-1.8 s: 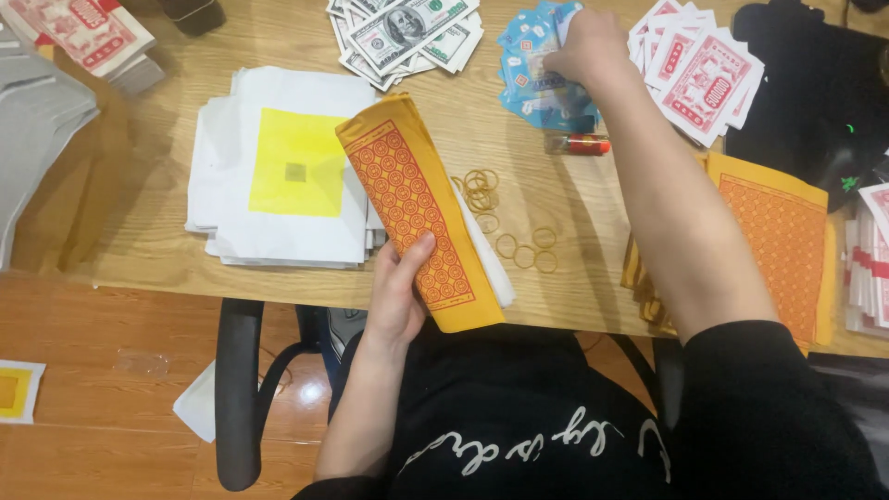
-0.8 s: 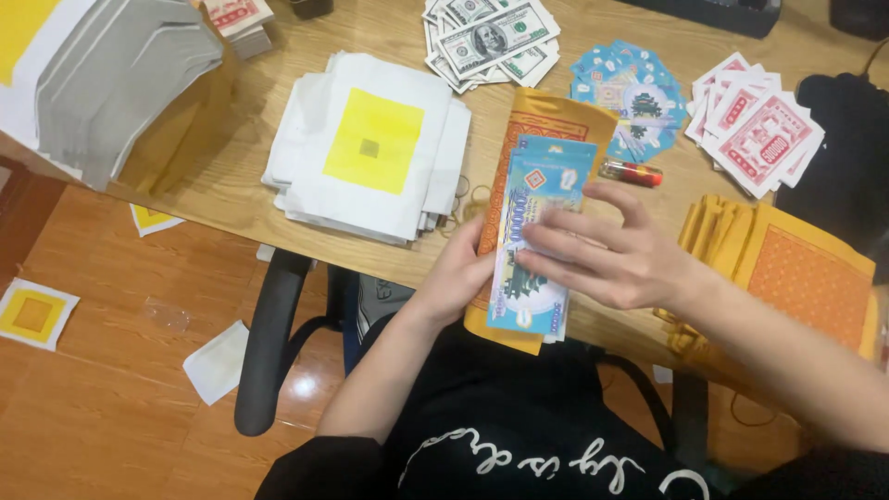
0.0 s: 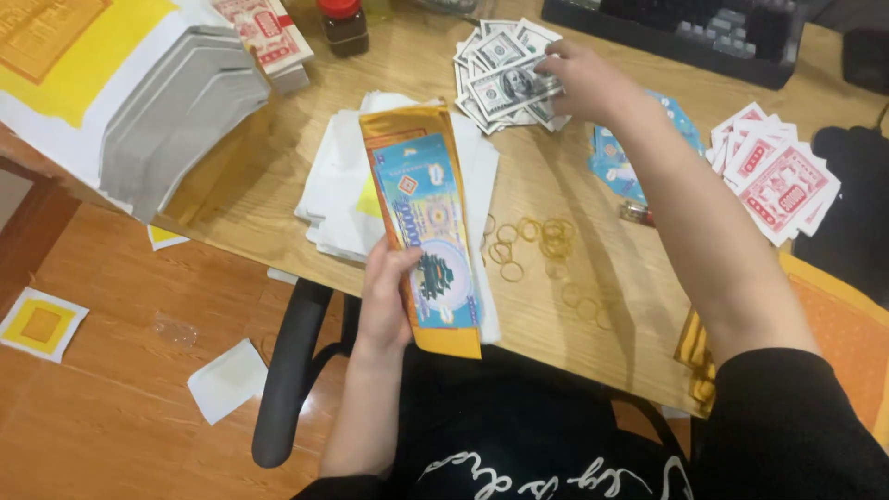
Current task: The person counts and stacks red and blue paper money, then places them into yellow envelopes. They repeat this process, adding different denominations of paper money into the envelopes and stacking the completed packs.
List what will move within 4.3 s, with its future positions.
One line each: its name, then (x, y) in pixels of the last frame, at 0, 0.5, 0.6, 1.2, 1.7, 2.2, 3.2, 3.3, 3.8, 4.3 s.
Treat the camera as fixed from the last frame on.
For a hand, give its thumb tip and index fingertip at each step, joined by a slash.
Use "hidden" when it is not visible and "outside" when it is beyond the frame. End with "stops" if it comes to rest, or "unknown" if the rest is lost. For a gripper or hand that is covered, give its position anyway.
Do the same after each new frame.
folded orange patterned paper pack: (424, 232) (427, 201) (437, 200) (468, 228) (480, 236) (491, 246) (609, 262) (587, 250) (594, 274) (483, 237)
blue paper banknote: (425, 231) (427, 212) (436, 214) (458, 240) (476, 261) (484, 263) (629, 217) (602, 210) (594, 274) (481, 221)
paper hundred-dollar bill: (517, 86) (524, 54) (540, 88) (507, 265) hidden hidden hidden hidden hidden hidden
red and white paper banknote: (785, 190) (785, 190) (785, 190) (785, 190) (782, 183) (834, 177) (661, 277) (652, 264) (594, 316) (506, 268)
yellow rubber band: hidden hidden hidden hidden (622, 315) (622, 315) hidden hidden hidden (605, 277)
left hand: (416, 252)/(423, 225) (425, 230)/(424, 193) (435, 228)/(435, 193) (468, 270)/(475, 238) (475, 270)/(483, 239) (482, 273)/(489, 238) (596, 264)/(593, 239) (577, 254)/(574, 223) (569, 293)/(560, 235) (474, 261)/(460, 213)
right hand: (559, 102)/(537, 68) (555, 65)/(543, 44) (551, 113)/(539, 95) (539, 268)/(514, 246) (754, 166)/(787, 179) (820, 159)/(831, 172) (648, 334)/(654, 336) (634, 349)/(627, 321) (599, 309)/(628, 278) (615, 275)/(612, 265)

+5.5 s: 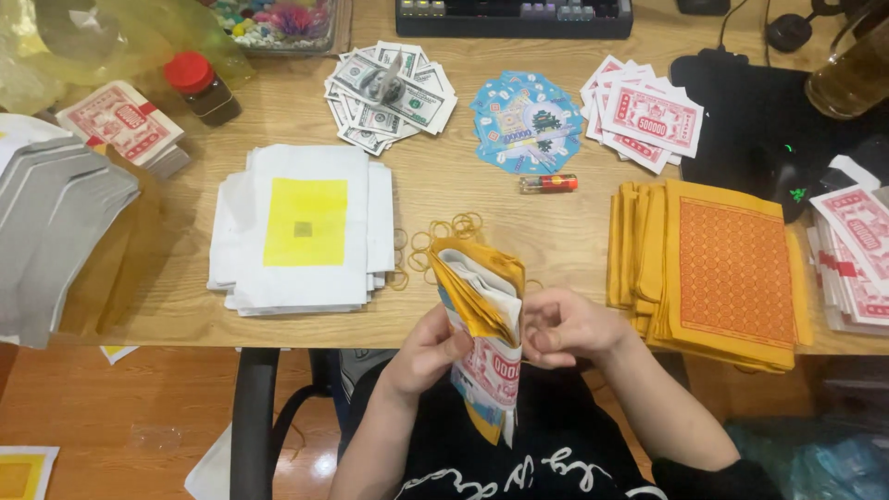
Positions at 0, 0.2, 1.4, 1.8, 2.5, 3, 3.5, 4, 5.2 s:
folded orange patterned paper pack: (479, 337) (469, 331) (469, 247) (530, 299) (534, 249) (608, 330) outside (597, 233) (549, 275)
blue paper banknote: (465, 372) (460, 379) hidden hidden (540, 212) (633, 325) outside (582, 208) (547, 236)
red and white paper banknote: (492, 369) (481, 358) hidden hidden (525, 272) (602, 350) outside (611, 258) (554, 296)
left hand: (468, 337)/(476, 291) (456, 330)/(465, 284) (520, 289)/(517, 290) (398, 375)/(422, 340) (491, 289)/(471, 241) (548, 343)/(556, 306) (506, 311)/(517, 273) (563, 349)/(563, 306) (479, 348)/(484, 305)
right hand: (534, 339)/(501, 310) (536, 320)/(502, 288) (508, 274)/(509, 261) (533, 311)/(541, 275) (533, 258)/(530, 264) (673, 311)/(660, 270) outside (627, 301)/(624, 278) (615, 350)/(597, 307)

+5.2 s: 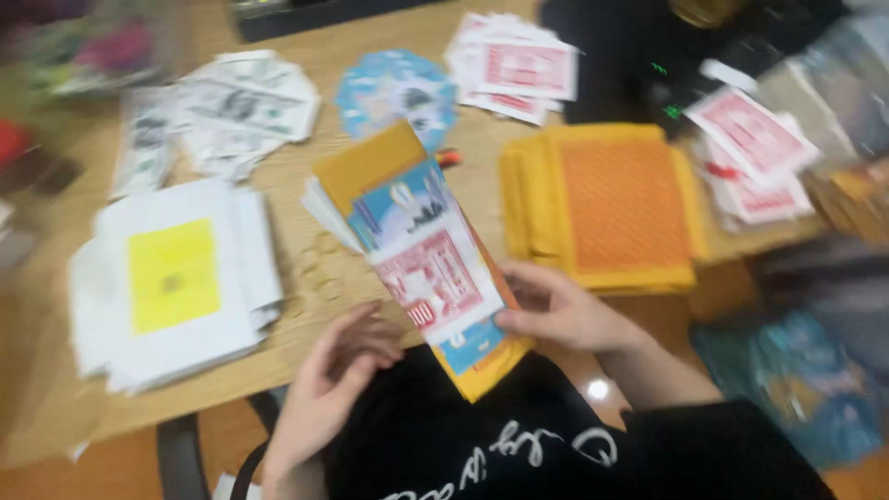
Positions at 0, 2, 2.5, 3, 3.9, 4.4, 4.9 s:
white paper sheet with yellow square: (174, 278) (174, 278) (179, 278) (161, 278) (593, 174) (609, 185) (623, 183)
folded orange patterned paper pack: (622, 206) (622, 206) (622, 206) (622, 206) (622, 206) (622, 206) (632, 270)
left hand: (371, 359)/(372, 310) (113, 317)/(88, 308) (168, 300)/(96, 297) (120, 300)/(109, 282) (553, 184)/(533, 141) (570, 175)/(551, 126) (588, 187)/(567, 137)

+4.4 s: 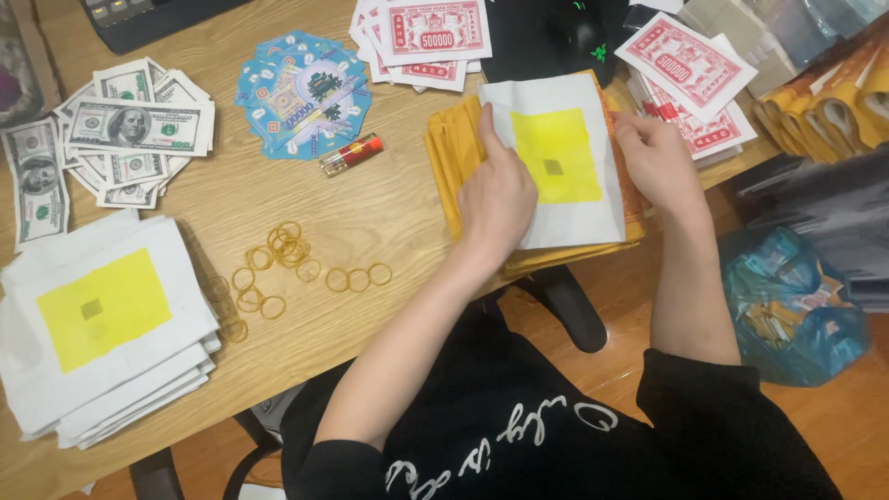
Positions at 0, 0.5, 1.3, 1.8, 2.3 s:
white paper sheet with yellow square: (554, 161) (568, 157) (446, 203) (416, 322) (359, 391)
folded orange patterned paper pack: (625, 187) (586, 248) (423, 114) (415, 272) (327, 344)
left hand: (508, 159)/(482, 108) (531, 167)/(503, 116) (353, 208)/(354, 212) (209, 358)/(303, 309) (275, 368)/(300, 313)
right hand: (613, 127)/(598, 118) (607, 130)/(611, 102) (556, 194)/(522, 125) (493, 206)/(460, 196) (198, 220)/(175, 234)

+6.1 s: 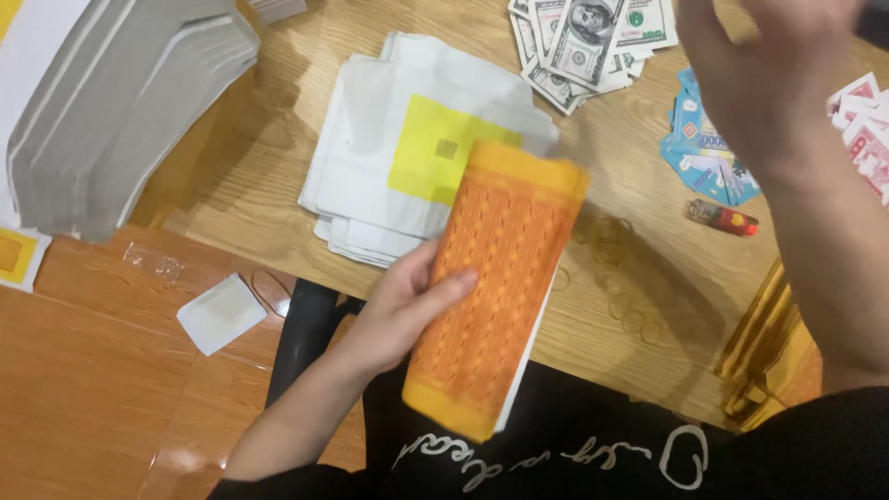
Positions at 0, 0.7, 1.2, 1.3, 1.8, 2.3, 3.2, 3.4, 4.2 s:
folded orange patterned paper pack: (496, 289) (540, 276) (541, 287) (539, 285) (537, 281) (677, 265) (610, 279) (648, 267) (680, 278)
paper hundred-dollar bill: hidden (546, 284) (553, 293) (550, 289) (541, 284) (662, 276) (613, 283) (651, 264) (690, 235)
blue paper banknote: hidden (794, 133) (750, 130) (742, 133) (754, 123) (786, 286) hidden hidden hidden
red and white paper banknote: outside outside outside outside outside outside outside outside (731, 307)
left hand: (475, 278)/(487, 234) (524, 290)/(536, 246) (525, 291)/(541, 249) (525, 289)/(541, 247) (519, 284)/(538, 243) (640, 282)/(656, 237) (599, 287)/(614, 231) (634, 276)/(640, 234) (675, 293)/(663, 237)
right hand: (707, 28)/(690, 46) (704, 195)/(718, 161) (762, 173)/(736, 106) (756, 176)/(734, 107) (787, 113)/(789, 87) (743, 274)/(719, 298) outside outside (739, 389)/(762, 341)

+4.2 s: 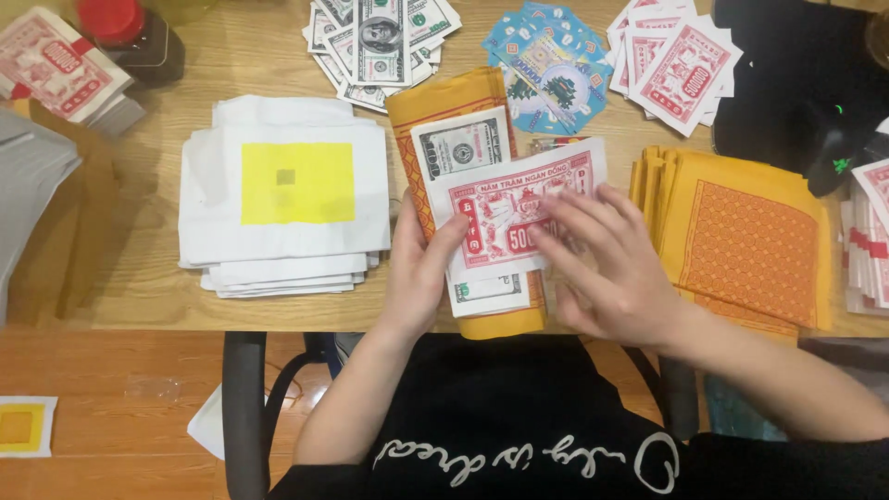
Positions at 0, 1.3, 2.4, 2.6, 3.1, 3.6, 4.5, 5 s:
folded orange patterned paper pack: (469, 204) (376, 255) (459, 313) (443, 292) (480, 260) (452, 216) (554, 222) (856, 273)
paper hundred-dollar bill: (465, 167) (355, 250) (454, 298) (430, 268) (491, 261) (519, 241) (570, 204) (869, 286)
red and white paper banknote: (521, 211) (391, 289) (466, 352) (456, 321) (499, 300) (522, 283) (560, 253) outside
yellow rubber band: hidden (491, 195) (497, 325) hidden hidden hidden hidden hidden
left hand: (462, 217)/(448, 177) (362, 269)/(366, 236) (460, 312)/(467, 292) (433, 286)/(442, 271) (472, 285)/(444, 229) (506, 280)/(502, 294) (499, 272)/(487, 209) (578, 326)/(571, 232)
right hand: (552, 277)/(535, 227) (493, 193)/(493, 176) (506, 313)/(506, 333) (578, 290)/(545, 257) (498, 274)/(505, 238) (512, 228)/(507, 217) (547, 241)/(556, 224) outside

